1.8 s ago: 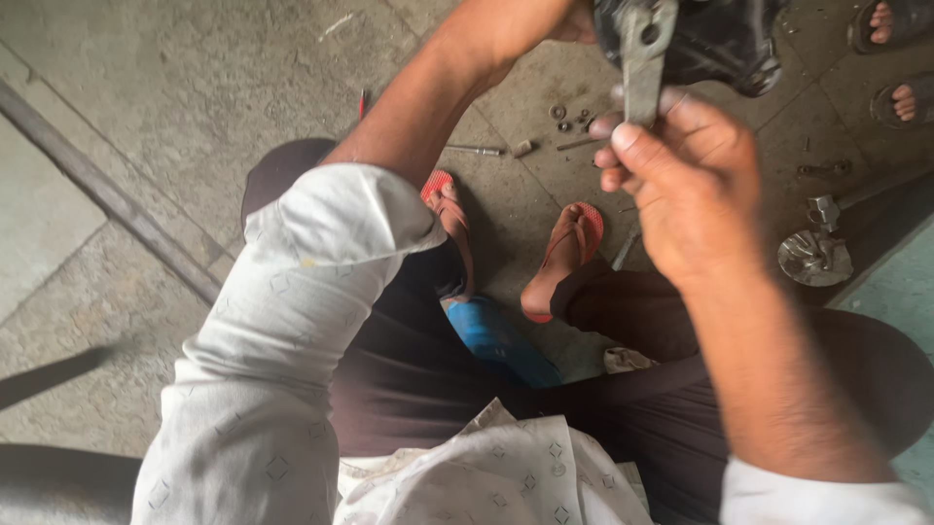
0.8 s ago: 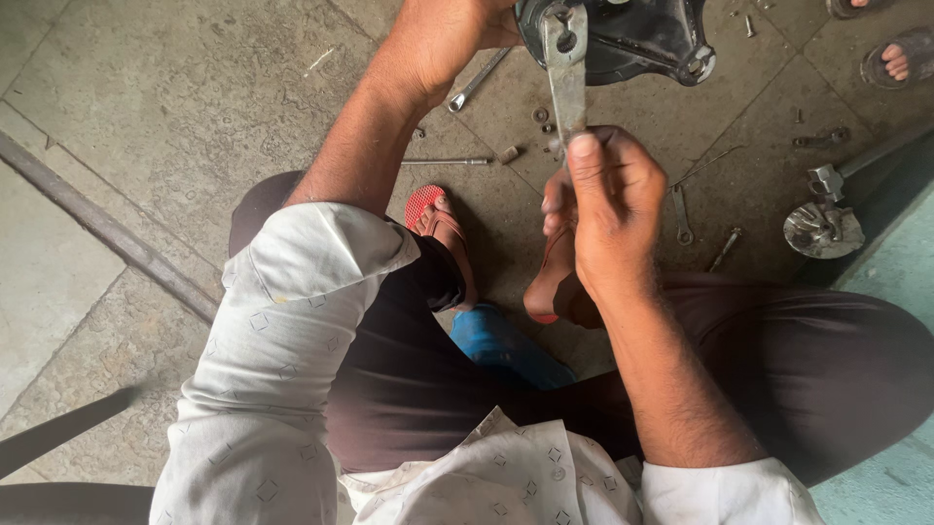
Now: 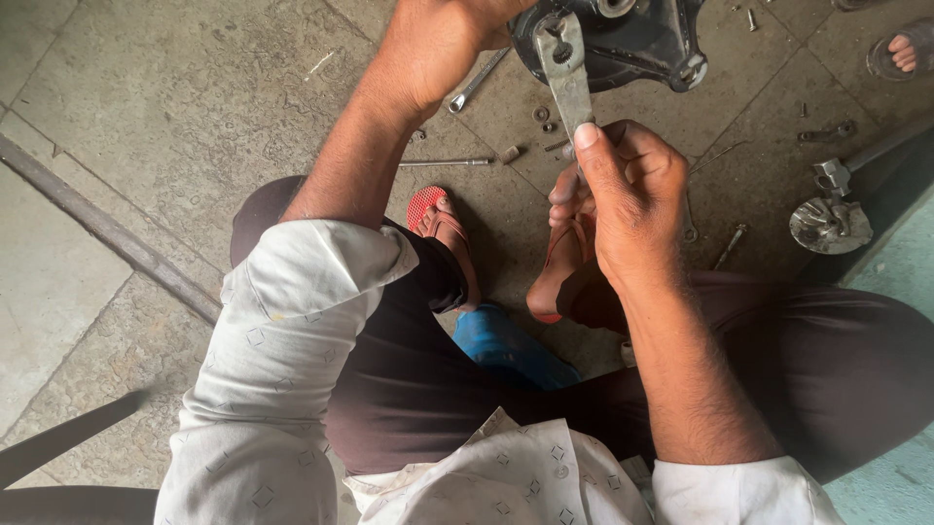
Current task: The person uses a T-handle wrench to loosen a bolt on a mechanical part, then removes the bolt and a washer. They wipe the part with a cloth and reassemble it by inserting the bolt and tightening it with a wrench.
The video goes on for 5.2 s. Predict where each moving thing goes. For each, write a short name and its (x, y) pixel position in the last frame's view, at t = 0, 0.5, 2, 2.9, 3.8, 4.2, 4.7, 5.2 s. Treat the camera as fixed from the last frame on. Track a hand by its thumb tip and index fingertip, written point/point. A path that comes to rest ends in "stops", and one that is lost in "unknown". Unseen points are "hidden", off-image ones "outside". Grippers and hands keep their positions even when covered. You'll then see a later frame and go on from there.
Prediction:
flat metal brake lever arm: (569, 82) (575, 91) (583, 99) (576, 107) (584, 103) (584, 106) (583, 112) (579, 104)
left hand: outside (536, 3)/outside (579, 55)/outside (560, 42)/outside (562, 41)/outside (563, 45)/outside (568, 46)/outside (557, 12)/outside
right hand: (584, 129)/(578, 161) (589, 130)/(592, 170) (599, 120)/(606, 166) (583, 199)/(757, 94) (592, 179)/(783, 99) (592, 186)/(763, 114) (560, 200)/(688, 72) (591, 144)/(580, 163)

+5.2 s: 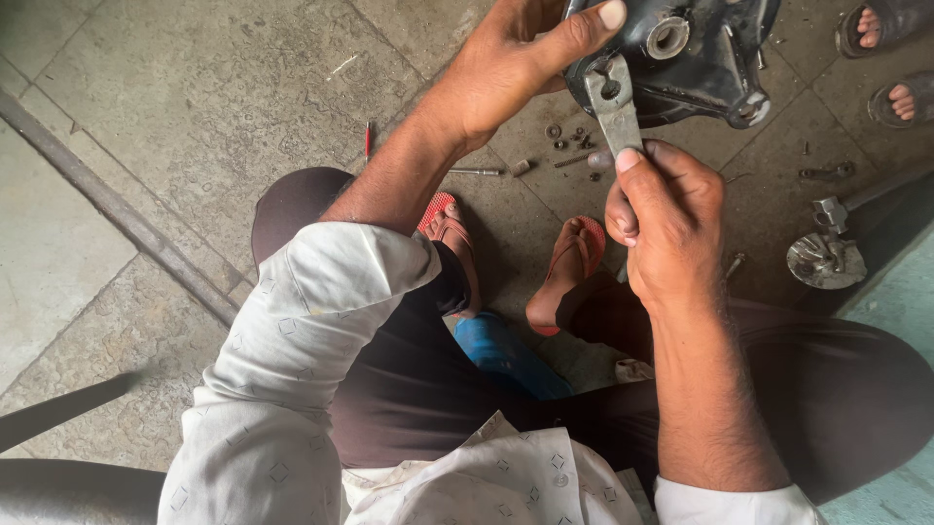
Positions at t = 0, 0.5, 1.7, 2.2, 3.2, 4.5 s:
flat metal brake lever arm: (617, 117) (618, 116) (611, 118) (613, 119) (621, 123) (603, 142)
left hand: (606, 26)/outside (605, 28)/outside (603, 26)/(602, 1) (603, 30)/outside (611, 62)/outside (609, 96)/outside
right hand: (625, 156)/(612, 174) (628, 149)/(613, 183) (619, 153)/(595, 184) (620, 152)/(596, 183) (623, 154)/(600, 188) (793, 120)/(758, 107)

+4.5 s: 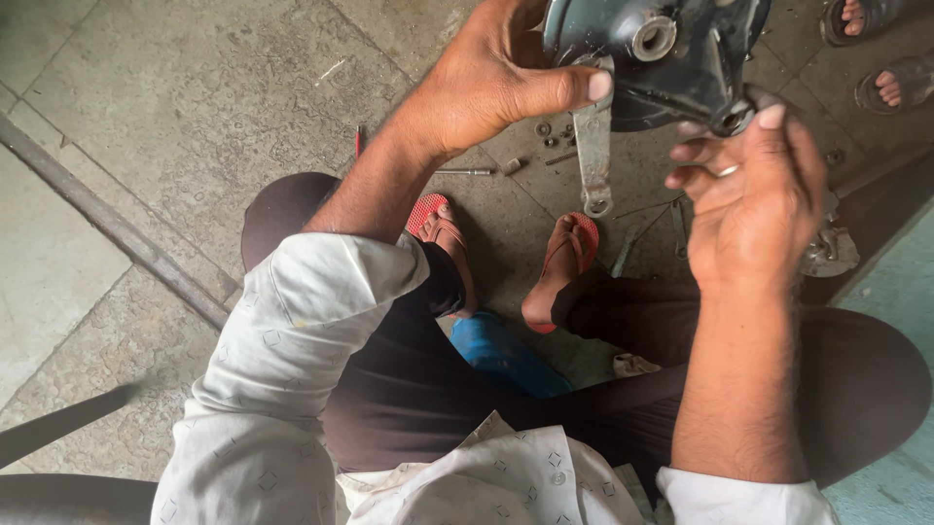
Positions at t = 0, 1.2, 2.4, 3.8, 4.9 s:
black drum brake plate: (657, 47) (633, 53) stops
flat metal brake lever arm: (593, 140) (573, 121) (621, 154) stops
left hand: (597, 94)/outside (562, 87)/outside (599, 146)/(581, 9) (587, 130)/(560, 24) (590, 128)/(567, 30)
right hand: (782, 111)/(747, 100) (812, 129)/(677, 95) (841, 99)/(722, 58) (829, 96)/(717, 57) (826, 97)/(718, 59)

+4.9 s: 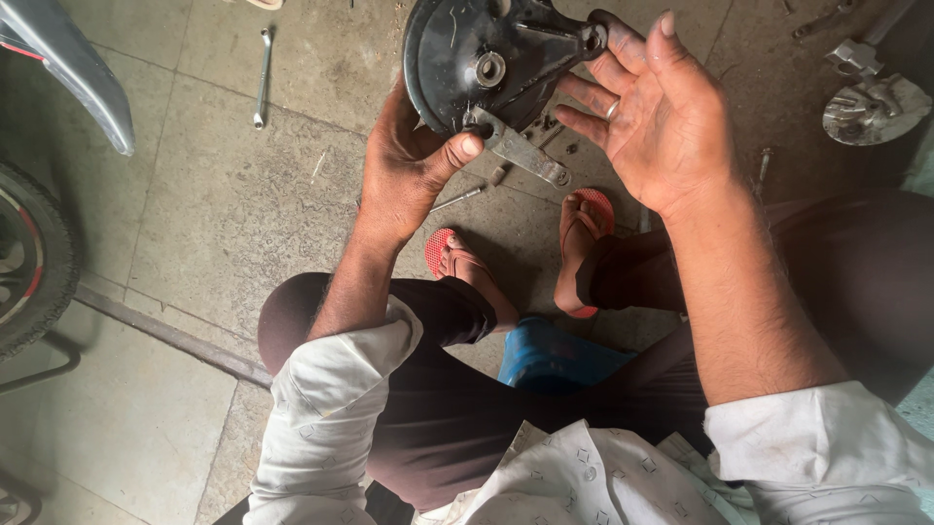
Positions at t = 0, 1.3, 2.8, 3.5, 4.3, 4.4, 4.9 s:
black drum brake plate: (487, 58) (481, 80) (479, 97) (489, 86) (474, 85) (475, 90) (480, 94)
flat metal brake lever arm: (521, 150) (476, 170) (481, 175) (489, 169) (478, 167) stops
left hand: (476, 147)/(433, 58) (404, 63)/(410, 39) (416, 94)/(402, 43) (436, 81)/(407, 50) (434, 96)/(413, 63) (431, 97)/(409, 50) (439, 96)/(418, 61)
right hand: (675, 24)/(583, 17) (501, 192)/(494, 212) (490, 188)/(492, 223) (496, 179)/(505, 216) (489, 186)/(499, 220) (493, 184)/(502, 218) (499, 187)/(504, 220)

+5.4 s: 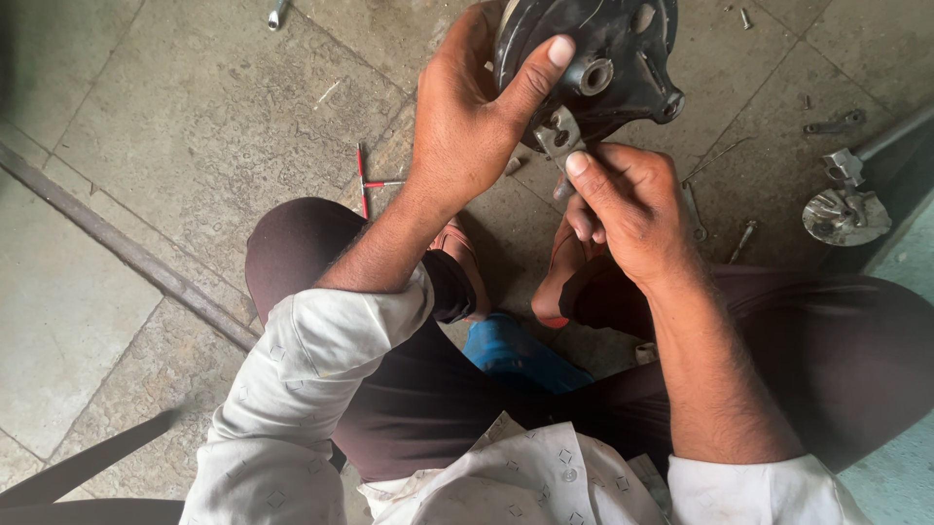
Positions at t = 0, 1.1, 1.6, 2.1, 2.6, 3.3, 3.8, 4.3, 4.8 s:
black drum brake plate: (591, 61) (611, 69) (602, 62) (640, 57) (642, 53) (641, 47) (609, 37) (594, 50) (604, 51)
flat metal brake lever arm: (563, 140) (597, 133) (587, 134) (609, 171) (621, 178) (614, 165) (603, 164) (589, 134) (585, 144)
left hand: (559, 54)/(533, 23) (588, 72)/(548, 34) (589, 71)/(531, 7) (594, 137)/(545, 12) (591, 163)/(544, 17) (584, 154)/(534, 24) (579, 124)/outside (550, 89)/(518, 19) (539, 81)/(526, 9)
right hand: (573, 161)/(568, 195) (602, 133)/(591, 170) (595, 136)/(583, 172) (604, 173)/(589, 185) (625, 183)/(593, 194) (617, 174)/(591, 195) (613, 170)/(589, 195) (601, 143)/(583, 168) (595, 150)/(579, 175)

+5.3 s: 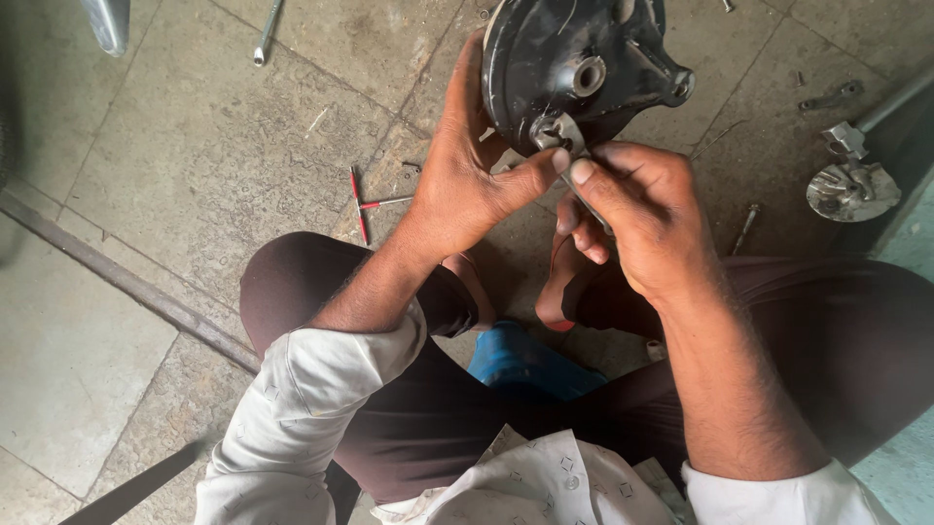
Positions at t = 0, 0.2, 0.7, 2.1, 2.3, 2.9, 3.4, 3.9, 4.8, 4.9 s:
black drum brake plate: (578, 64) (575, 70) (696, 108) (650, 180) (656, 177) (656, 177) (656, 177) (656, 177) (651, 174) (648, 175)
flat metal brake lever arm: (572, 157) (571, 166) (710, 170) (628, 204) (631, 203) (633, 203) (635, 201) (634, 201) stops
long metal rod: (744, 229) (744, 229) (744, 229) (744, 229) (744, 229) (745, 321) (707, 198) (688, 178) (706, 202) (704, 204)
left hand: (559, 160)/(480, 30) (553, 155)/(495, 48) (680, 135)/(656, 100) (632, 212)/(631, 236) (632, 207)/(634, 238) (635, 210)/(630, 243) (639, 208)/(636, 242) (638, 207)/(636, 238) (631, 205)/(632, 225) (631, 207)/(632, 227)
right hand: (578, 164)/(561, 182) (575, 162)/(556, 179) (709, 151)/(696, 167) (629, 205)/(624, 212) (636, 203)/(630, 208) (719, 348)/(731, 351) (693, 245)/(704, 224) (674, 231)/(684, 205) (682, 208)/(686, 221) (678, 212)/(683, 222)

